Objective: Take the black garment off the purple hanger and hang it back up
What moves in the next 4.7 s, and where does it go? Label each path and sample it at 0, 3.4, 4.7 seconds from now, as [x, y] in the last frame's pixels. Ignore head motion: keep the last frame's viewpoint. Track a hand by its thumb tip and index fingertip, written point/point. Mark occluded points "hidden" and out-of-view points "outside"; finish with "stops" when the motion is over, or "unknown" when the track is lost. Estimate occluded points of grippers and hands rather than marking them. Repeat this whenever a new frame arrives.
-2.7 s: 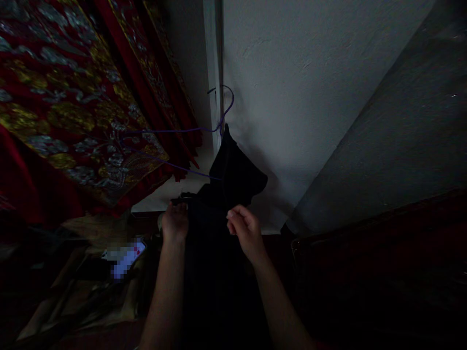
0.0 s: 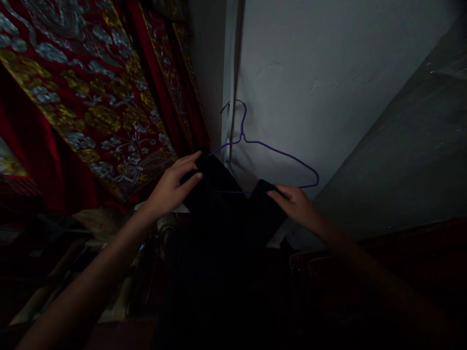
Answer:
black garment: [223, 253] [257, 233] [230, 228]
purple wire hanger: [244, 163] [258, 127] [228, 142]
left hand: [202, 174]/[199, 179] [204, 154]/[210, 143] [217, 209]/[228, 195]
right hand: [268, 191]/[273, 203] [341, 180]/[344, 214] [309, 158]/[295, 158]

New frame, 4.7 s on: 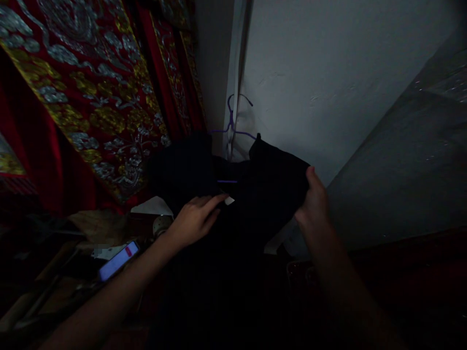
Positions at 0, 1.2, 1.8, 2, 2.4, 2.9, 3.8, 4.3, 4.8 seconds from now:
black garment: [230, 233] [223, 231] [229, 231] [227, 232] [229, 236] [231, 241] [237, 295] [235, 282] [218, 262]
purple wire hanger: [231, 148] [232, 160] [232, 160] [232, 160] [232, 160] [232, 160] [232, 160] [232, 160] [227, 161]
left hand: [217, 213]/[228, 199] [219, 242]/[222, 247] [224, 246]/[225, 240] [226, 243]/[228, 248] [225, 230]/[225, 231] [225, 172]/[225, 176] [226, 228]/[228, 235] [238, 247]/[238, 257] [211, 236]/[204, 240]
right hand: [308, 165]/[295, 165] [227, 226]/[225, 239] [224, 238]/[224, 253] [228, 215]/[227, 228] [241, 163]/[238, 178] [231, 181]/[231, 195] [232, 244]/[232, 227] [261, 216]/[262, 218] [266, 162]/[257, 164]

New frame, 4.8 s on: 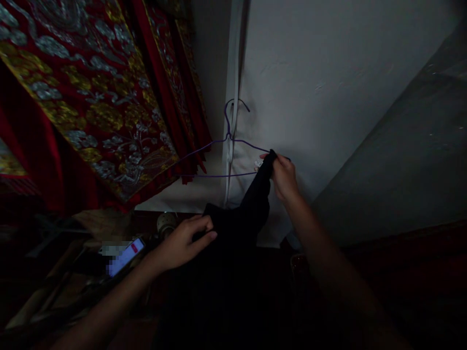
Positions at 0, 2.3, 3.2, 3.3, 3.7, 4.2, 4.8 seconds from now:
black garment: [223, 258] [236, 234] [216, 249] [228, 237] [228, 229] [215, 223] [223, 226]
purple wire hanger: [228, 156] [228, 147] [235, 183] [260, 160] [237, 151] stops
left hand: [214, 232]/[208, 236] [188, 154]/[191, 153] unknown
right hand: [269, 156]/[260, 159] [340, 146]/[288, 158] [266, 203]/[269, 178] [278, 190]/[291, 163] [266, 182]/[277, 151] [224, 201]/[227, 219] [228, 226]/[228, 234]

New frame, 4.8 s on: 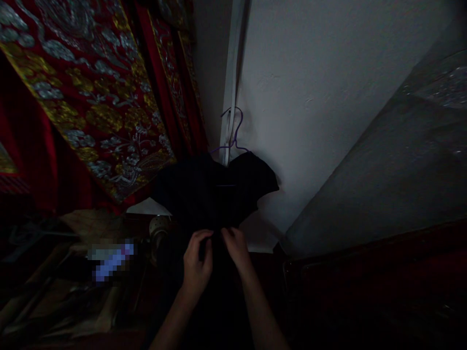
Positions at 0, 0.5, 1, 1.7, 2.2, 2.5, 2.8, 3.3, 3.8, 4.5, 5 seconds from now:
black garment: [217, 228] [224, 226] [226, 228] [228, 227] [229, 233] [215, 234] [211, 242] [214, 286] [223, 268] [216, 258] [209, 254]
left hand: [207, 241]/[208, 232] [227, 236]/[228, 238] [225, 240]/[227, 232] [221, 231]/[224, 227] [230, 175]/[233, 177] [171, 153]/[172, 158] [174, 196]/[174, 201] [220, 208]/[221, 212] [220, 242]/[219, 250] [209, 221]/[206, 224] [189, 215]/[187, 218]
right hand: [222, 228]/[222, 237] [230, 229]/[231, 240] [227, 238]/[229, 246] [237, 165]/[236, 172] [233, 179]/[236, 187] [226, 202]/[229, 210] [222, 221]/[225, 232] [215, 228]/[217, 213] [249, 190]/[245, 195] [251, 168]/[237, 179] [241, 176]/[247, 188]

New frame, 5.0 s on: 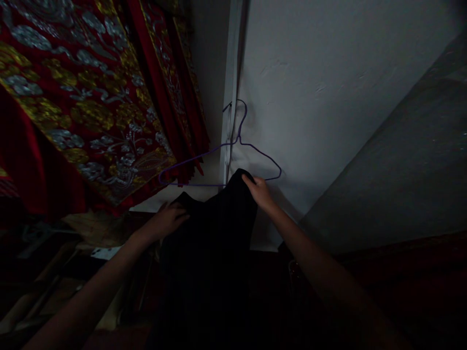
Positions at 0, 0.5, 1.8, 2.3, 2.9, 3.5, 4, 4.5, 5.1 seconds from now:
black garment: [210, 258] [219, 252] [232, 258] [241, 250] [227, 246] [201, 267] [194, 256] [221, 236] [224, 237]
purple wire hanger: [233, 161] [252, 162] [250, 168] [236, 158] [235, 157] [205, 195] [177, 195] [215, 153] [232, 156]
left hand: [189, 216]/[188, 219] [197, 196]/[192, 199] [207, 161]/[213, 161] [198, 155]/[206, 151] [206, 143]/[209, 141] [224, 199]/[225, 192] [181, 185]/[182, 181] [210, 204]/[220, 184] [219, 231]/[222, 228]
right hand: [243, 175]/[250, 188] [270, 181]/[280, 194] [314, 193]/[316, 169] unknown

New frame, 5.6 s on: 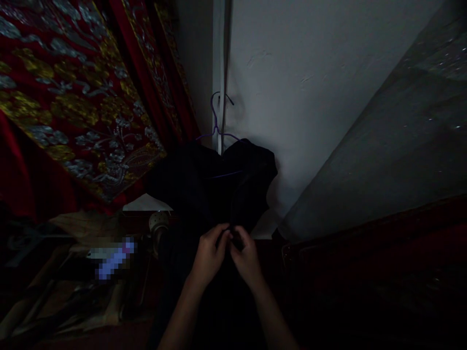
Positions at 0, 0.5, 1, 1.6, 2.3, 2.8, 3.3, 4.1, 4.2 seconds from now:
black garment: [219, 222] [226, 220] [229, 224] [221, 230] [226, 228] [238, 231] [219, 245] hidden hidden
left hand: [229, 232]/[234, 227] [223, 222]/[215, 213] [217, 149]/[205, 142] [219, 170]/[205, 167] [217, 168]/[202, 168] [211, 186]/[197, 184] [211, 156]/[194, 137] unknown
right hand: [226, 239]/[226, 232] [225, 237]/[225, 242] [226, 235]/[228, 242] [225, 167]/[225, 172] [221, 168]/[223, 170] [322, 151]/[316, 154] [279, 217]/[270, 222] [204, 253]/[203, 249] [204, 265]/[201, 252]

